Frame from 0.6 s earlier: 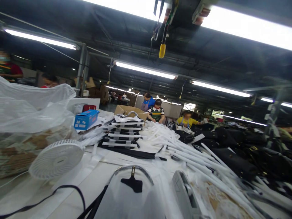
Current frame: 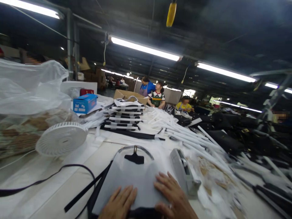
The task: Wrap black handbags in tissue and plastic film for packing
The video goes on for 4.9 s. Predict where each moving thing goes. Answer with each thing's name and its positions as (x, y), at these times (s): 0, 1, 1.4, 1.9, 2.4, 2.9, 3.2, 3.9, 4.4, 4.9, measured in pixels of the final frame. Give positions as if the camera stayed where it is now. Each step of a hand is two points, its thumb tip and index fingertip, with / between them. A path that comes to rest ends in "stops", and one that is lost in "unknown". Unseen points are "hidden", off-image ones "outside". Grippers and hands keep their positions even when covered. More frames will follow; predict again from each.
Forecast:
left hand: (132, 208)/(136, 191) (134, 215)/(136, 194) (129, 214)/(132, 191) (122, 217)/(132, 196) (119, 216)/(132, 201) outside/(132, 201) outside/(131, 195) outside/(135, 201) (132, 216)/(131, 198) outside/(133, 204)
right hand: (157, 205)/(153, 188) (143, 186)/(142, 190) (132, 207)/(129, 188) outside/(129, 193) outside/(134, 190) (134, 204)/(130, 193) (134, 205)/(130, 192) (135, 206)/(131, 191) (134, 205)/(133, 191) (134, 210)/(132, 196)

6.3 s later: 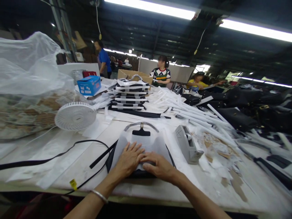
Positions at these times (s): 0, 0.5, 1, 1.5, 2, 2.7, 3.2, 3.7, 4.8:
left hand: (140, 155)/(144, 151) (143, 156)/(144, 148) (141, 147)/(142, 143) (138, 143)/(139, 143) (139, 144)/(140, 140) (139, 144)/(139, 141) (140, 142)/(137, 143) (138, 139)/(134, 140) (146, 151)/(143, 141)
right hand: (143, 166)/(138, 161) (135, 147)/(135, 143) (140, 150)/(139, 142) (143, 147)/(142, 141) (141, 150)/(141, 141) (142, 147)/(144, 139) (142, 145)/(147, 146) (145, 140)/(150, 143) (144, 141)/(149, 140)

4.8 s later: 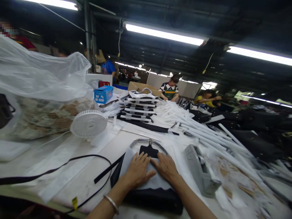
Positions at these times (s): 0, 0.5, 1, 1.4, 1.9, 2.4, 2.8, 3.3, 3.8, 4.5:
left hand: (155, 172)/(151, 159) (156, 173)/(153, 160) (156, 175)/(156, 163) (156, 175)/(157, 166) (157, 176)/(150, 165) (155, 175)/(149, 170) (145, 166)/(146, 166) (135, 162)/(139, 163) (143, 177)/(148, 180) (142, 200)/(152, 194)
right hand: (153, 159)/(157, 159) (154, 146)/(156, 147) unknown

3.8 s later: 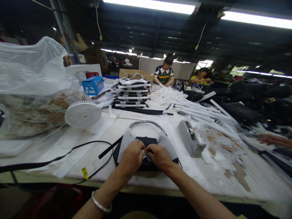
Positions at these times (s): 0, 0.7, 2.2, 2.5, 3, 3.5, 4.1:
left hand: (138, 150)/(143, 152) (140, 166)/(147, 161) (137, 169)/(147, 161) (138, 175)/(146, 157) (146, 149)/(147, 146) (137, 136)/(134, 138) (136, 135)/(134, 138)
right hand: (148, 154)/(145, 153) (148, 159)/(146, 158) (147, 156)/(147, 156) (147, 157)/(145, 158) (150, 144)/(147, 143) (155, 144)/(158, 138) (154, 144)/(157, 138)

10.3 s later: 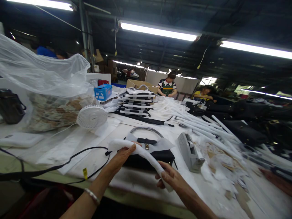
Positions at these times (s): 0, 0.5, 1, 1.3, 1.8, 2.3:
long white wrapping strip: (142, 152) (134, 154) (135, 178) (150, 165) hidden hidden
left hand: (136, 144)/(140, 145) (138, 153)/(142, 152) (144, 156)/(147, 147) (144, 171)/(149, 152) (141, 160)/(148, 154) (144, 159)/(150, 156)
right hand: (160, 171)/(156, 163) (162, 175)/(153, 165) (167, 178)/(161, 171) (162, 165)/(159, 163) (159, 166)/(156, 146) (159, 164)/(156, 155)

